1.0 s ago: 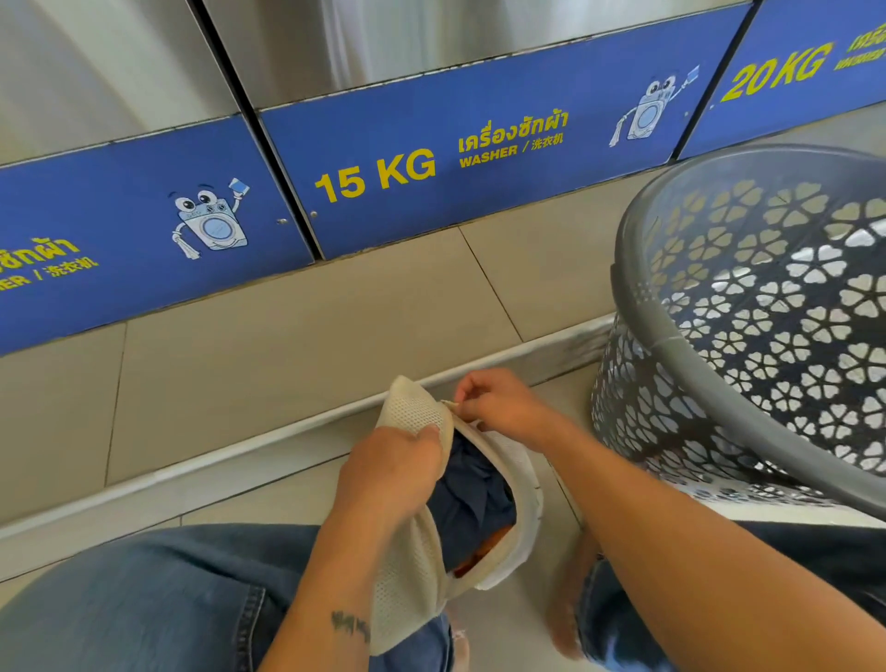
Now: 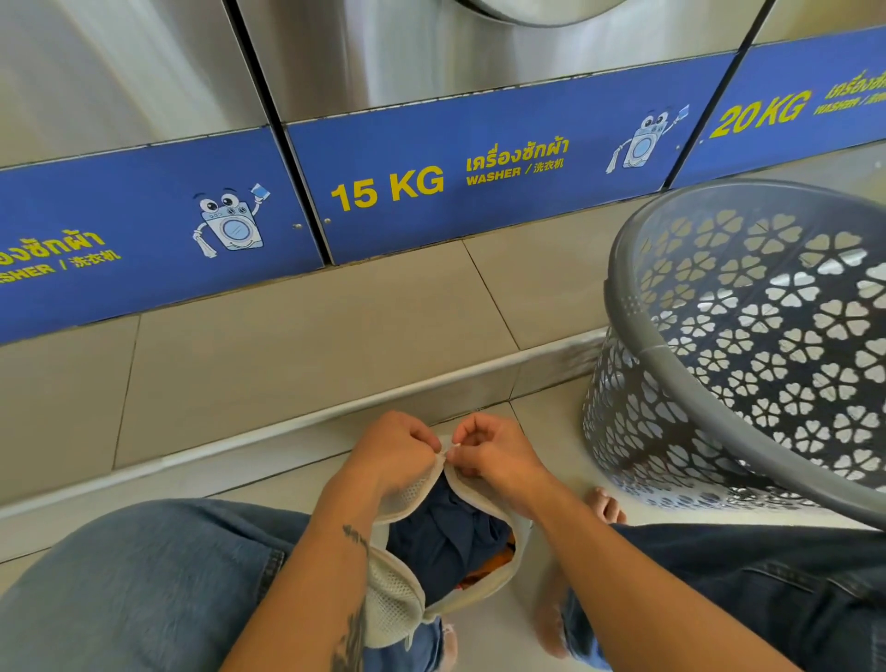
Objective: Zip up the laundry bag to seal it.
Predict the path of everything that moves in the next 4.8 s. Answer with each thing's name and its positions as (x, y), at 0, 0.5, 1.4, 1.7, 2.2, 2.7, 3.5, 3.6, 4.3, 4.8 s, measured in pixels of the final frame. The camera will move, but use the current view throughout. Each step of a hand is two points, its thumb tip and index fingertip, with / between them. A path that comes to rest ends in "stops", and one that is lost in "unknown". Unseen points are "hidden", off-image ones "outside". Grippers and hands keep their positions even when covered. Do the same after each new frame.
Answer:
cream mesh laundry bag: (443, 540) (444, 544) (436, 523) (429, 506) (422, 512) (411, 486) (428, 498) stops
left hand: (423, 458)/(446, 452) (436, 449)/(459, 444) (424, 433)/(439, 433) (380, 441)/(394, 430) (452, 481)/(464, 472) (425, 459)/(436, 454) (455, 514)/(444, 525) (450, 519)/(440, 527) (445, 526)/(471, 520) (465, 528)/(455, 528)
right hand: (447, 459)/(450, 449) (454, 450)/(463, 456) (473, 476)/(485, 478) (470, 527)/(473, 526) (477, 548)/(473, 535) (466, 552)/(461, 538) (457, 559)/(454, 555) (454, 551)/(454, 554) (455, 537)/(458, 537) (456, 558)/(455, 553)

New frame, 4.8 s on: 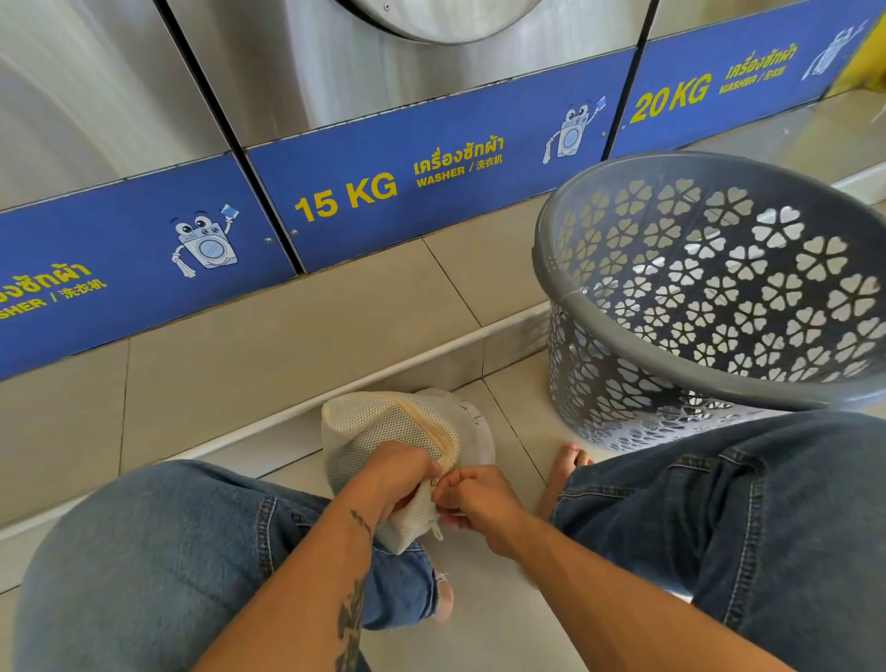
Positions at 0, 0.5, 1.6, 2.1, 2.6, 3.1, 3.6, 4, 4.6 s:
left hand: (440, 474)/(434, 479) (429, 461)/(426, 464) (418, 500)/(442, 469) (424, 490)/(452, 471) (445, 464)/(449, 452) (444, 445)/(442, 427) (436, 440)/(436, 427) (441, 439)/(434, 424) (436, 432)/(427, 421)
right hand: (437, 503)/(434, 497) (428, 496)/(426, 496) (451, 462)/(442, 468) (442, 474)/(438, 481) (441, 468)/(439, 488) (447, 475)/(443, 482) (449, 458)/(444, 462) (451, 457)/(436, 452) (451, 499)/(446, 476)

